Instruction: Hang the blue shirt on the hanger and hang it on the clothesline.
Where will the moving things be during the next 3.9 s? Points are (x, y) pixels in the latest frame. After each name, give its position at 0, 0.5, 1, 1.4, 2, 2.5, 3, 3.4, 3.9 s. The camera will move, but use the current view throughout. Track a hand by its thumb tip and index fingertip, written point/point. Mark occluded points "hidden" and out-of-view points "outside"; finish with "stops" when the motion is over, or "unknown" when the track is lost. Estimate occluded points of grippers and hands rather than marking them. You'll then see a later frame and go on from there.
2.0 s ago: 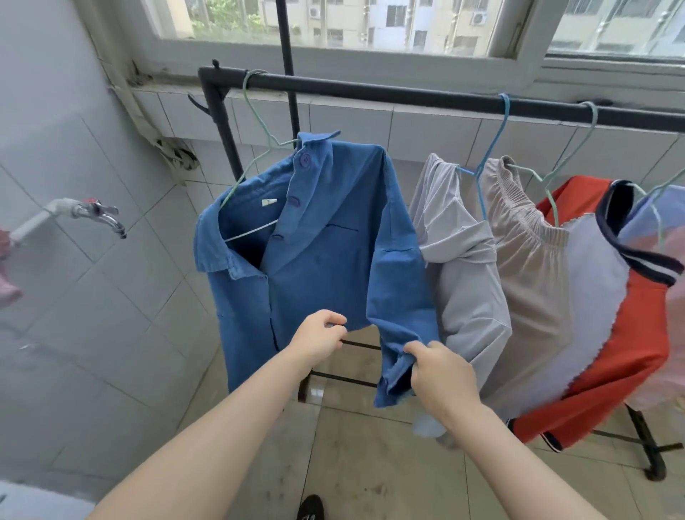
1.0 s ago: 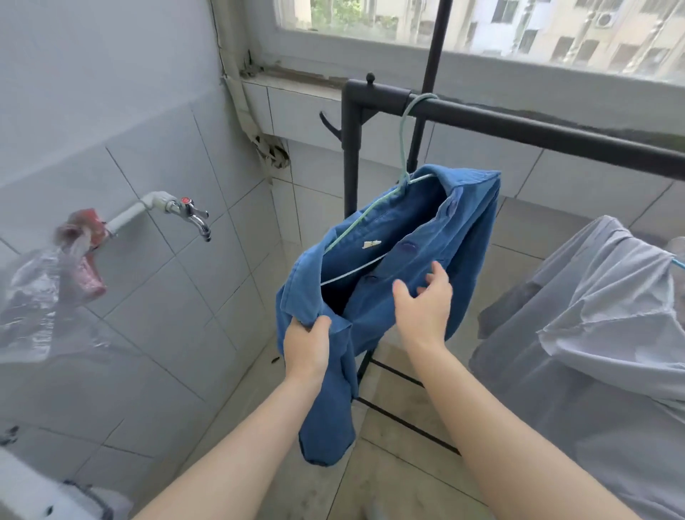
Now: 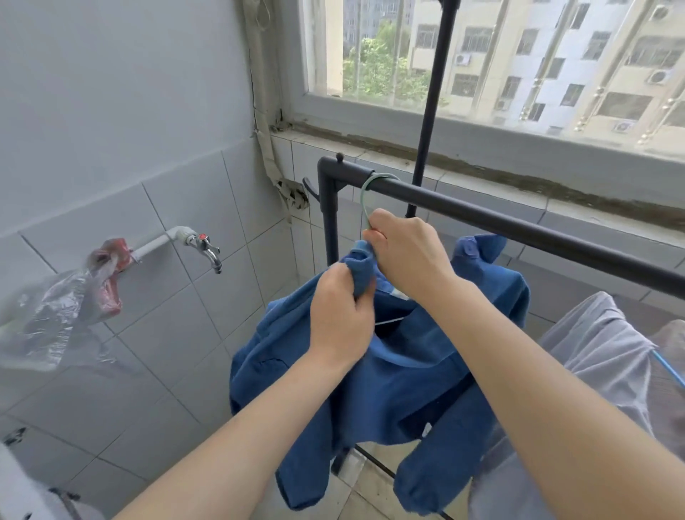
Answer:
blue button-up shirt: (383, 375) (350, 383) (336, 381) (336, 394) (322, 386) (355, 367) (372, 341) (360, 361) (347, 362)
light green wire hanger: (369, 231) (398, 261) (388, 266) (392, 261) (393, 255) (395, 251) (388, 246) (375, 250) (363, 244)
left hand: (362, 272)/(360, 283) (347, 312)/(346, 321) (357, 254)/(355, 252) (369, 275)/(370, 272) (352, 276)/(356, 273) (364, 252)/(342, 274) (368, 252)/(347, 267) (332, 278)/(329, 272) (332, 282)/(330, 290)
right hand: (367, 226)/(372, 234) (379, 229)/(382, 236) (378, 229)/(375, 240) (379, 234)/(375, 232) (399, 384)/(411, 393) (487, 293)/(484, 296) (505, 199)/(501, 209) (391, 322)/(396, 339) (384, 313)/(388, 310)

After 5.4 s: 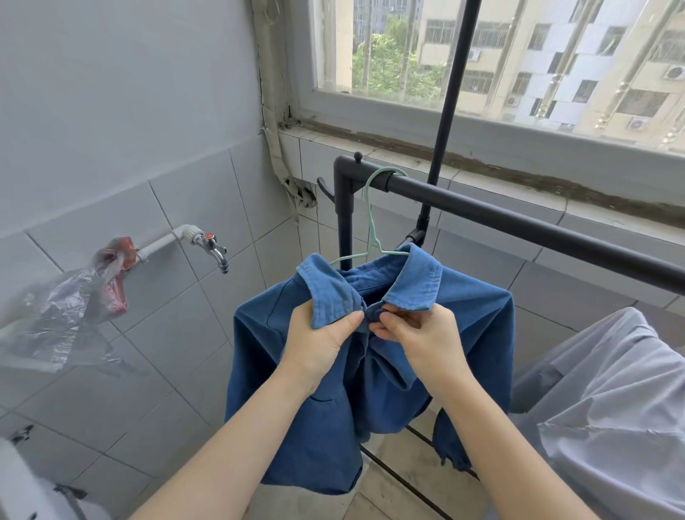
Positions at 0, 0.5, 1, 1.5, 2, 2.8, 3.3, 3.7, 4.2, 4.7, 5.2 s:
blue button-up shirt: (369, 370) (367, 370) (366, 382) (367, 382) (378, 381) (362, 386) (359, 389) (370, 382) (369, 384) (375, 380) (385, 378)
left hand: (361, 310)/(362, 301) (350, 305)/(337, 302) (358, 300)/(365, 270) (349, 318)/(333, 330) (371, 321)/(365, 326) (369, 313)/(378, 316) (373, 306)/(372, 311) (381, 314)/(378, 303) (384, 309)/(379, 295) (386, 310)/(391, 294) (379, 303)/(381, 302)
right hand: (382, 314)/(380, 313) (375, 307)/(375, 310) (371, 316)/(372, 313) (381, 312)/(388, 311) (390, 315)/(388, 314) (388, 309)/(383, 310) (389, 307)/(381, 306) (391, 322)/(379, 305) (382, 327)/(384, 296) (393, 324)/(395, 300) (404, 312)/(396, 297)

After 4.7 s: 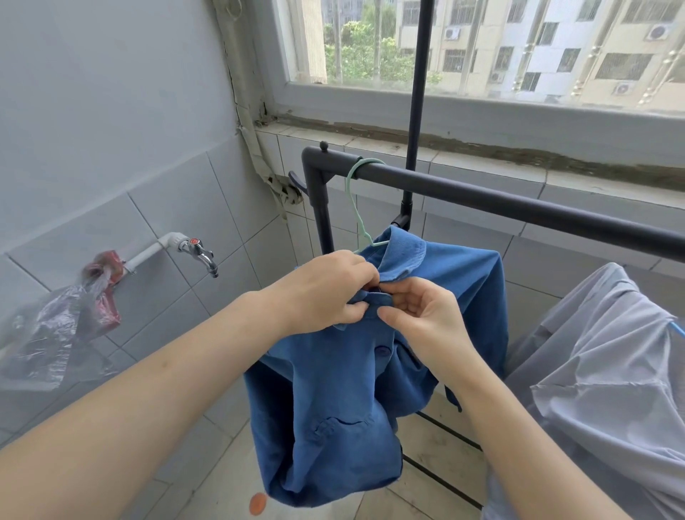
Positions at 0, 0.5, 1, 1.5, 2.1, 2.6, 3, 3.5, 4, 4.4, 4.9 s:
left hand: (369, 296)/(374, 280) (362, 291)/(364, 289) (372, 281)/(367, 289) (377, 273)/(377, 290) (380, 271)/(373, 271) (385, 308)/(372, 291) (369, 302)/(364, 296) (375, 287)/(367, 298) (366, 293)/(369, 301) (355, 287)/(363, 292) (350, 282)/(364, 291)
right hand: (378, 310)/(376, 286) (387, 297)/(377, 283) (386, 291)/(385, 280) (388, 284)/(381, 286) (387, 293)/(380, 292) (400, 294)/(413, 311) (386, 291)/(376, 305) (384, 284)/(394, 278) (392, 291)/(397, 298) (385, 289)/(374, 283) (393, 289)/(388, 287)

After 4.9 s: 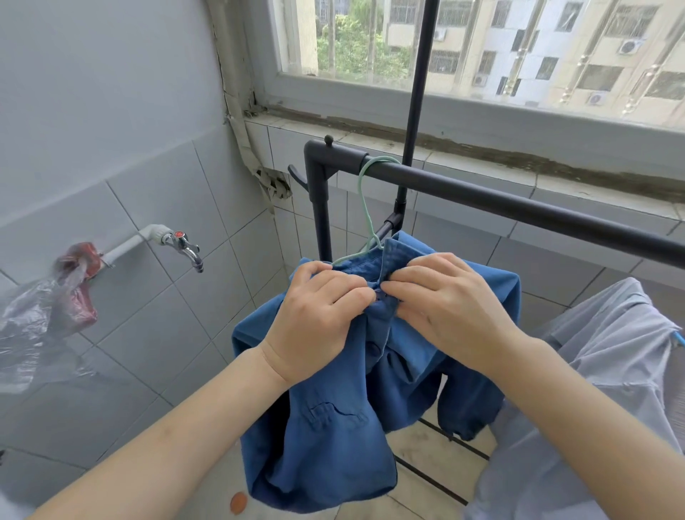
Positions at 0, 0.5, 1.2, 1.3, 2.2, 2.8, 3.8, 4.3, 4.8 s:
blue button-up shirt: (366, 370) (363, 370) (364, 362) (364, 362) (366, 356) (360, 366) (346, 352) (346, 351) (355, 364)
light green wire hanger: (375, 243) (375, 243) (375, 243) (375, 243) (375, 243) (375, 243) (371, 233) (365, 233) (367, 238)
left hand: (352, 281)/(365, 291) (348, 289)/(357, 281) (353, 286)/(346, 286) (347, 285)/(344, 284) (343, 278)/(337, 287) (348, 285)/(342, 279) (325, 290)/(309, 270) (325, 251)/(324, 246) (343, 248)/(345, 240)
right hand: (395, 289)/(388, 287) (380, 278)/(379, 271) (372, 269)/(376, 277) (374, 265)/(378, 276) (380, 264)/(381, 284) (377, 259)/(376, 278) (408, 228)/(411, 244) (409, 232)/(411, 242) (461, 258)/(461, 271)

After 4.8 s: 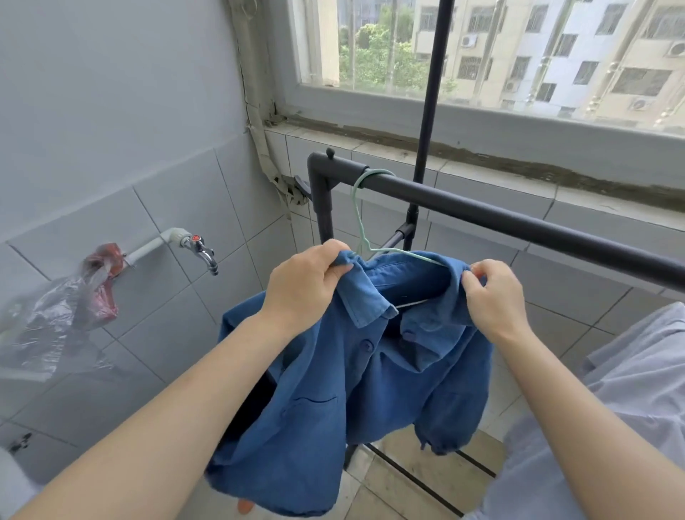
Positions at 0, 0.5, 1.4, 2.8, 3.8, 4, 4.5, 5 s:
blue button-up shirt: (353, 375) (353, 364) (359, 370) (334, 386) (351, 379) (349, 374) (350, 362) (350, 372)
left hand: (344, 258)/(348, 251) (317, 277)/(324, 257) (303, 307)/(344, 283) (336, 304)/(333, 316) (353, 303)/(357, 286) (361, 300)/(346, 287) (361, 292)/(356, 282) (361, 294)/(357, 295)
right hand: (469, 273)/(468, 286) (441, 248)/(434, 262) (410, 311)/(419, 272) (376, 314)/(373, 314) (362, 304)/(353, 294) (366, 290)/(354, 283) (364, 281)/(352, 276) (359, 282)/(353, 275)

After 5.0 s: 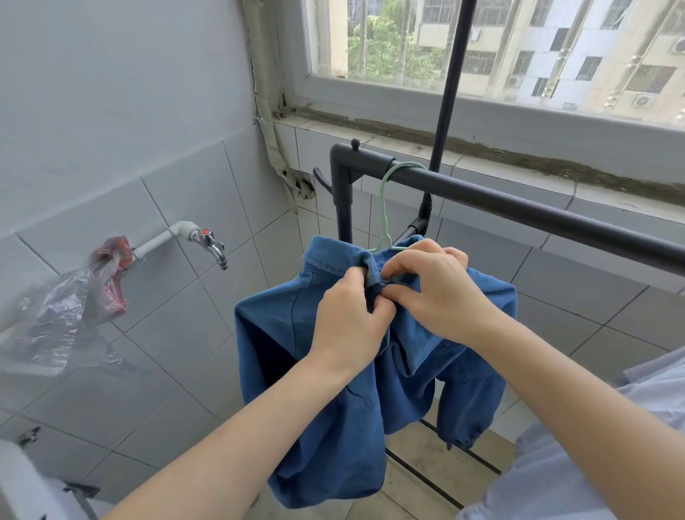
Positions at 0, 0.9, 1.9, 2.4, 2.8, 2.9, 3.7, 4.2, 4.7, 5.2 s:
blue button-up shirt: (372, 370) (379, 364) (379, 366) (384, 366) (378, 367) (377, 367) (383, 365) (366, 356) (370, 358) (397, 351)
left hand: (383, 291)/(379, 292) (394, 298)/(394, 287) (378, 290)/(389, 300) (388, 289)/(394, 294) (394, 289)/(391, 276) (395, 302)/(394, 263) (342, 286)/(340, 280) (340, 269)/(340, 264) (316, 286)/(304, 290) (281, 329)/(268, 322)
right hand: (381, 279)/(376, 271) (400, 269)/(394, 283) (404, 269)/(393, 273) (402, 272)/(409, 284) (403, 280)/(412, 285) (402, 284)/(413, 289) (423, 305)/(426, 297) (437, 245)/(417, 232) (481, 262)/(476, 242) (437, 352)/(437, 351)

